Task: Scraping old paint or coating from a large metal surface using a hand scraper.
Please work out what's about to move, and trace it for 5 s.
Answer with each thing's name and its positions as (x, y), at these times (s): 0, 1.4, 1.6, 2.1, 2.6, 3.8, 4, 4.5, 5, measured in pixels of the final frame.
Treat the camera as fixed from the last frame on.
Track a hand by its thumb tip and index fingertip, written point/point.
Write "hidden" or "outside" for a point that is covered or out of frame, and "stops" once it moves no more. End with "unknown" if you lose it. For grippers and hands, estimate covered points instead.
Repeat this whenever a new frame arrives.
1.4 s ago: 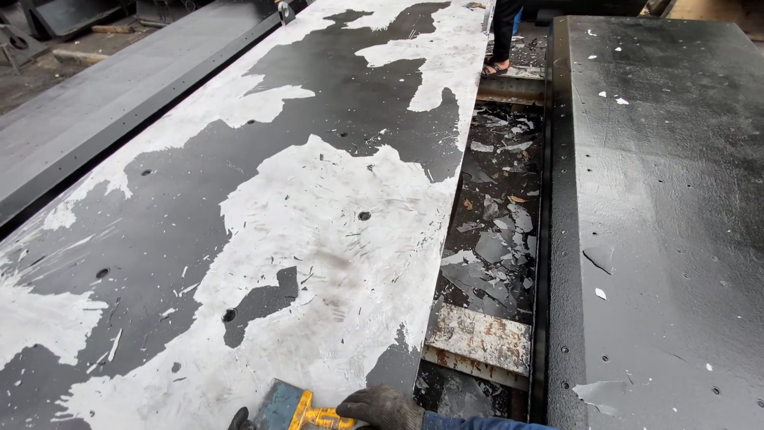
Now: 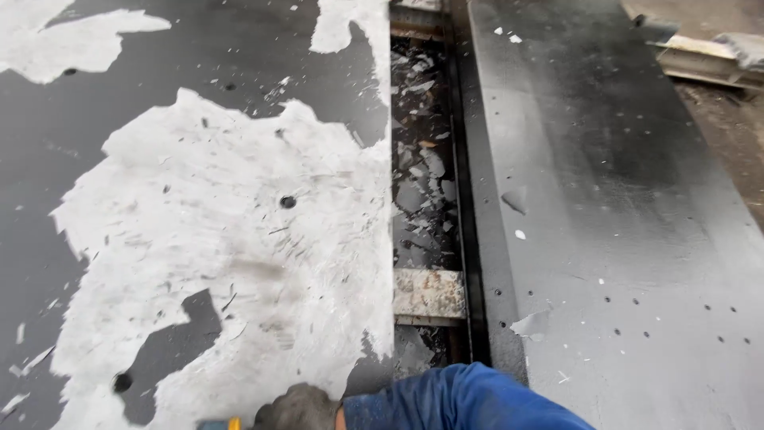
yellow-handled scraper: (235, 424) (238, 395) (238, 391) (227, 385) (245, 394) (261, 414) (266, 416) (305, 393) (291, 369)
left hand: (231, 395)/(222, 377) (227, 424)/(215, 386) (226, 417)/(216, 390) (221, 410)/(205, 391) (234, 424)/(222, 393) outside/(243, 400) (255, 428)/(251, 397) (289, 410)/(269, 383) (280, 357)/(267, 349)
right hand: (283, 368)/(273, 341) (232, 383)/(234, 378) (238, 378)/(244, 371) (236, 374)/(241, 368) (240, 381)/(247, 376) outside/(245, 394) (258, 429)/(243, 386) (313, 375)/(290, 367) (285, 359)/(278, 346)

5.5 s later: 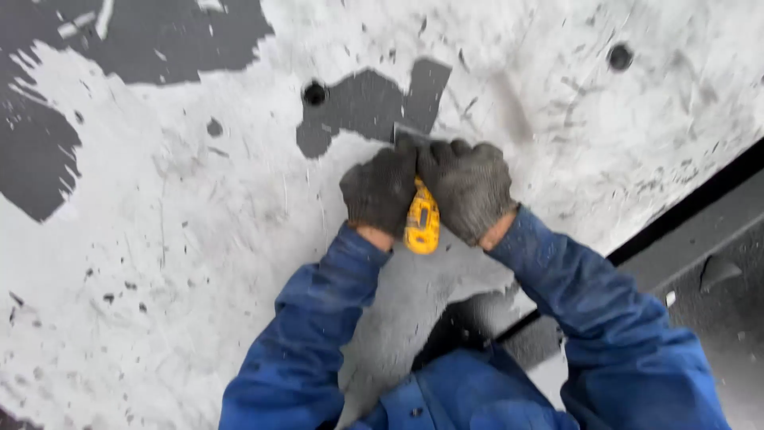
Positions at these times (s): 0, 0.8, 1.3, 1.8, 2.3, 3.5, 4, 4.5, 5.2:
yellow-handled scraper: (421, 191) (412, 206) (401, 226) (402, 224) (417, 240) (432, 188) (414, 193) (409, 169) (407, 166)
left hand: (412, 176)/(404, 148) (405, 177)/(398, 165) (379, 219)/(368, 172) (371, 200)/(372, 153) (379, 207)/(378, 166) (414, 225)/(389, 170) (389, 195)/(386, 173) (389, 176)/(388, 149) (373, 171)/(379, 144)
right hand: (424, 187)/(427, 166) (418, 173)/(410, 161) (388, 200)/(379, 185) (387, 211)/(371, 195) (394, 233)/(378, 207) (413, 181)/(426, 173) (406, 180)/(408, 175) (398, 160)/(401, 155) (381, 156)/(392, 144)

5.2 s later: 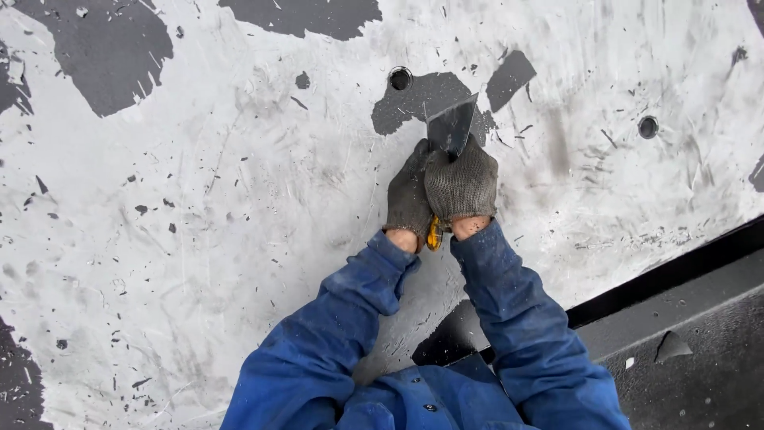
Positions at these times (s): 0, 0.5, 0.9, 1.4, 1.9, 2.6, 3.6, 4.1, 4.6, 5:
yellow-handled scraper: (445, 167) (441, 159) (440, 166) (448, 149) (445, 170) (432, 173) (420, 218) (422, 202) (424, 194) (427, 196)
left hand: (411, 165)/(422, 144) (426, 159)/(420, 142) (428, 153)/(430, 144) (435, 153)/(428, 136) (426, 163)/(421, 147) (411, 177)/(408, 153) (398, 192)/(411, 175) (402, 187)/(405, 172) (408, 175)/(405, 159) (403, 176)/(404, 159)
right hand: (430, 147)/(442, 141) (436, 144)/(439, 144) (435, 143)/(437, 137) (424, 137)/(443, 128) (431, 156)/(446, 150) (430, 166)/(443, 166) (423, 208)/(413, 195) (432, 203)/(419, 189) (424, 181)/(417, 175) (427, 171)/(415, 178)

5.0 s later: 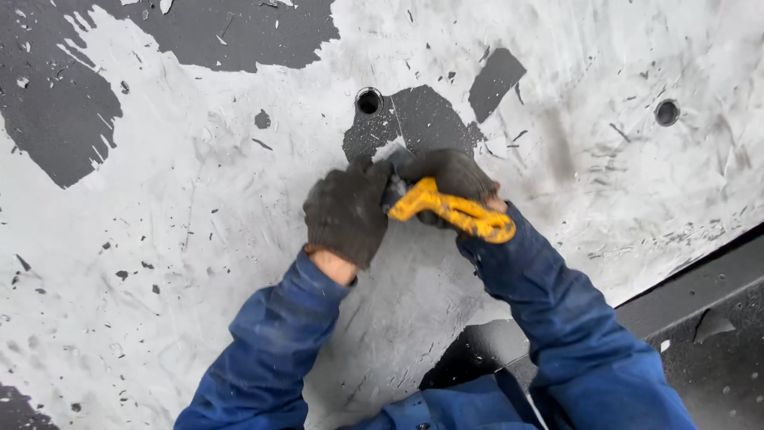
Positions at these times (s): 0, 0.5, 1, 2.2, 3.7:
yellow-handled scraper: (417, 199) (415, 203) (417, 184) (420, 139) (421, 144)
left hand: (387, 182)/(385, 164) (384, 177)/(386, 154) (388, 170)/(390, 147) (389, 148)/(384, 130) (394, 144)/(380, 130)
right hand: (413, 172)/(403, 180) (412, 165)/(406, 166) (413, 164)/(408, 161) (417, 143)/(409, 126) (420, 122)/(408, 118)

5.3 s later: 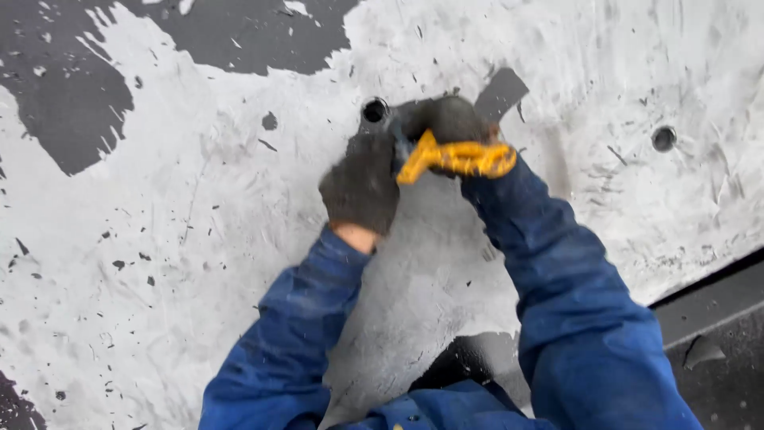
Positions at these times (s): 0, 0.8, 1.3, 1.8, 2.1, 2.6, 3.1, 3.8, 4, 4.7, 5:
yellow-handled scraper: (420, 158) (413, 187) (408, 183) (411, 169) (413, 175) (410, 156) (410, 148) (415, 173) (415, 174) (410, 165) (412, 160)
left hand: (396, 159)/(387, 142) (382, 182)/(385, 147) (382, 171)/(381, 149) (386, 162)/(387, 147) (386, 158)/(384, 144) (384, 152)/(386, 141) (386, 159)/(384, 144) (389, 165)/(386, 158) (389, 173)/(394, 139) (392, 171)/(390, 136) (394, 167)/(390, 132)
right hand: (466, 136)/(423, 125) (422, 182)/(412, 163) (404, 186)/(404, 157) (415, 173)/(413, 152) (416, 163)/(412, 144) (416, 167)/(413, 140) (413, 134)/(404, 119) (416, 157)/(411, 149) (412, 173)/(412, 145) (413, 155)/(407, 126) (419, 145)/(409, 119)

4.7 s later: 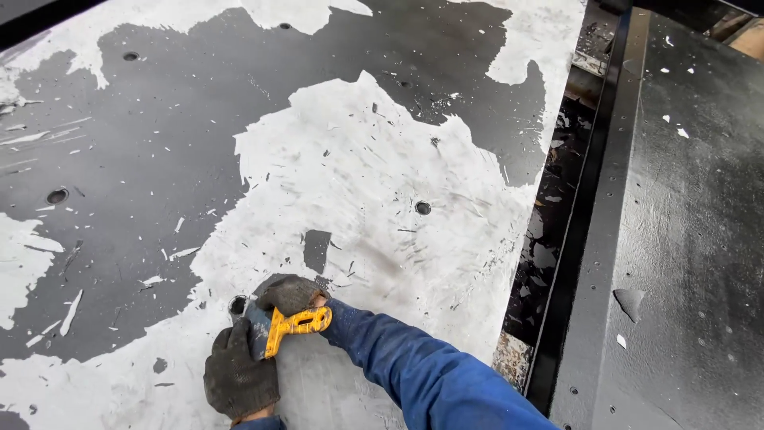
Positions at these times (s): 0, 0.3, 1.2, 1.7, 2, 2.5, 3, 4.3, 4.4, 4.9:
yellow-handled scraper: (277, 331) (278, 326) (274, 321) (274, 316) (274, 308) (280, 335) (292, 417) (279, 387) (273, 383) (282, 374)
left hand: (261, 346)/(246, 322) (261, 342)/(243, 319) (247, 335)/(234, 315) (250, 331)/(231, 316) (253, 321)/(232, 304) (264, 343)/(254, 316) (262, 394)/(262, 373) (241, 376)/(232, 391) (228, 369)/(226, 388) (257, 371)/(236, 368)
right hand: (278, 321)/(262, 304) (280, 310)/(263, 298) (255, 266)/(251, 285) (249, 274)/(256, 298) (263, 262)/(257, 284) (285, 290)/(278, 292) (291, 413)/(282, 388) (254, 393)/(236, 372) (266, 395)/(245, 374) (248, 373)/(232, 362)

